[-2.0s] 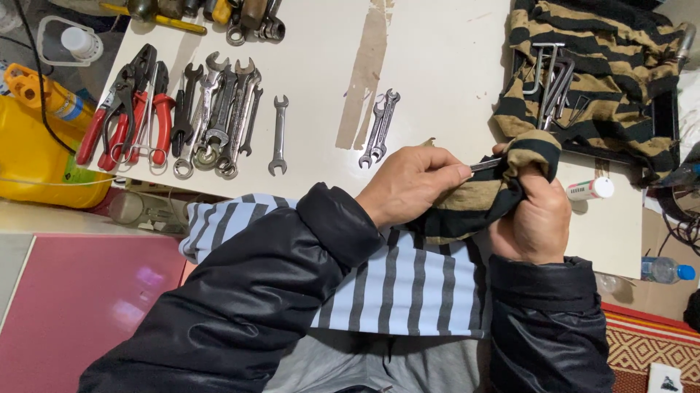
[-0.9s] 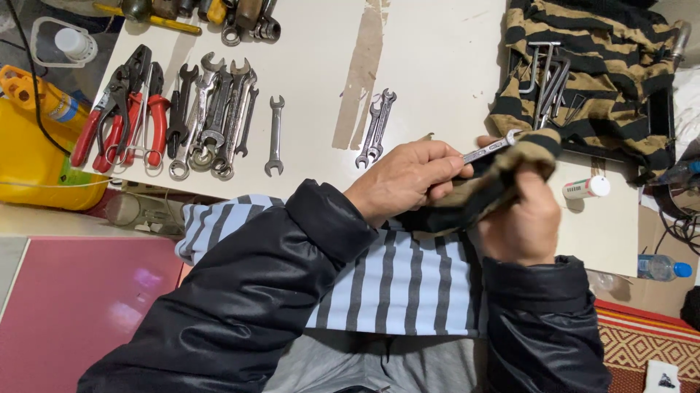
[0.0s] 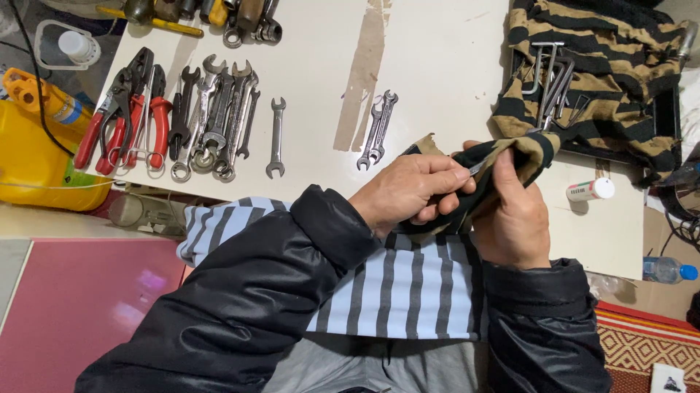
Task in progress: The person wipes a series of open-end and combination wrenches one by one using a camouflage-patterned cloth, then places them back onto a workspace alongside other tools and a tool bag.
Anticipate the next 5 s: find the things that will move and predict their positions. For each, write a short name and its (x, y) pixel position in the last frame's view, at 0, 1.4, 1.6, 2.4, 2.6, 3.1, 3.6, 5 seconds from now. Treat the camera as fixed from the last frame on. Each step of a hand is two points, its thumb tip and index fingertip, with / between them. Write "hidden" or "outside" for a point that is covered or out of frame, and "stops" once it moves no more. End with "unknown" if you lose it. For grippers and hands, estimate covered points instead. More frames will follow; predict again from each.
black and tan striped wiping cloth: (487, 177) (480, 159) (484, 156) (473, 156) (480, 162) (474, 162) (475, 158) (450, 161)
small steel open-end wrench: (475, 169) (467, 168) hidden hidden hidden (469, 164) (469, 160) (456, 192)
left hand: (461, 172)/(465, 187) (457, 170)/(460, 187) (459, 164)/(462, 181) (458, 162)/(458, 181) (458, 172)/(457, 191) (448, 182)/(443, 200) (451, 182)/(455, 205) (444, 203)/(456, 225)
right hand: (505, 153)/(471, 146) (504, 147)/(486, 160) (509, 144)/(487, 159) (479, 158)/(471, 158) (508, 147)/(498, 146) (471, 158)/(466, 171) (476, 162)/(460, 163) (482, 148)/(475, 140)

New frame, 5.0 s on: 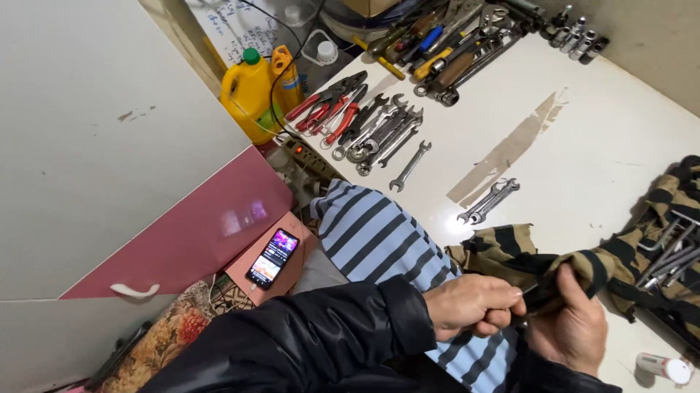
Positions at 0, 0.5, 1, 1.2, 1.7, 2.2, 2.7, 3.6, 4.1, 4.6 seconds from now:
black and tan striped wiping cloth: (536, 267) (545, 280) (511, 282) (556, 285) (539, 277) (566, 291) (553, 285) (561, 295) (573, 301) (569, 308)
small steel open-end wrench: (529, 290) (520, 276) (506, 254) (506, 253) (515, 293) (519, 304) (515, 305) (512, 298) (524, 304) (519, 295)
left hand: (516, 292)/(517, 313) (496, 286)/(498, 306) (482, 266)/(489, 282) (482, 264)/(489, 282) (499, 298)/(501, 318) (502, 305)/(504, 327) (499, 302)/(501, 323) (494, 292)/(500, 307) (500, 300)/(505, 318) (495, 297)/(506, 314)
right hand: (568, 271)/(565, 262) (575, 274)/(575, 264) (521, 300)/(523, 282) (556, 284)/(579, 274) (548, 271)/(553, 265) (578, 279)/(571, 270) (559, 281)/(558, 272) (589, 296)/(578, 285) (585, 289)/(587, 279) (599, 296)/(591, 277)

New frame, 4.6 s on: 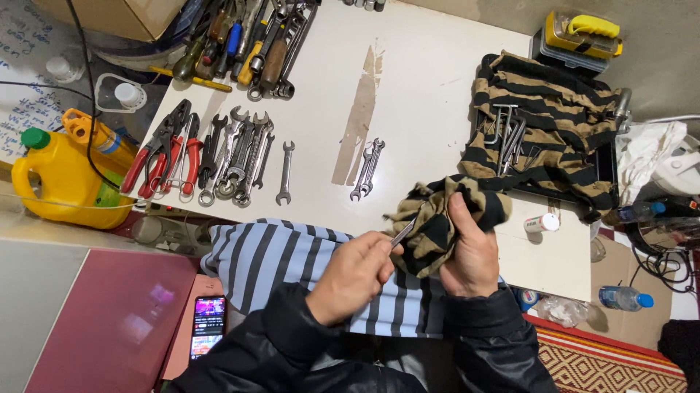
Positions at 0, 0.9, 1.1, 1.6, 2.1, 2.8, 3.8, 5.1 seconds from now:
black and tan striped wiping cloth: (443, 221) (432, 217) (442, 218) (434, 216) (464, 212) (466, 216) (459, 215) (445, 211)
small steel open-end wrench: (404, 231) (409, 238) (410, 234) (409, 236) (437, 230) (440, 232) (434, 232) (419, 228)
left hand: (386, 246)/(402, 254) (393, 244)/(401, 257) (393, 243)/(403, 257) (400, 251)/(411, 264) (362, 305)/(377, 315) (346, 223)/(367, 228) (501, 339)/(521, 342) (406, 228)/(414, 240)
right hand: (458, 198)/(447, 184) (429, 222)/(440, 199) (457, 203)/(447, 191) (431, 218)/(436, 196) (471, 198)/(473, 183) (469, 202)/(476, 191) (465, 202)/(471, 192) (429, 217)/(440, 200)

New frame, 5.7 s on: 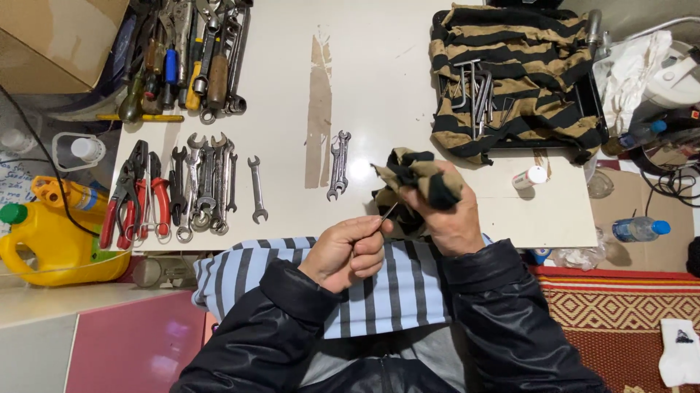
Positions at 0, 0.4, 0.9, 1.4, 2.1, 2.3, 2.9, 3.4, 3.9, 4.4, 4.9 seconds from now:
black and tan striped wiping cloth: (416, 188) (432, 187) (426, 186) (427, 185) (413, 203) (419, 194) (410, 195) (397, 195) (405, 192) (402, 211) (404, 198)
small steel open-end wrench: (389, 212) (393, 204) (400, 209) (396, 205) (371, 214) (387, 220) (378, 216) (374, 214) (374, 212) (357, 210) (380, 215)
left hand: (374, 218)/(389, 225) (372, 220)/(388, 225) (379, 222)/(394, 229) (376, 223)/(388, 234) (356, 222)/(358, 232) (378, 235)/(385, 244) (365, 230)/(371, 243) (358, 222)/(366, 237) (364, 226)/(380, 235) (338, 212)/(336, 225) (374, 229)/(390, 230)
right hand: (400, 185)/(411, 169) (450, 163)/(445, 153) (444, 163)/(430, 155) (444, 164)/(433, 154) (396, 201)/(402, 190) (399, 188)/(405, 179) (394, 188)/(401, 175) (381, 199)/(390, 178) (389, 177)/(389, 164) (373, 219)/(387, 215) (392, 187)/(399, 203)

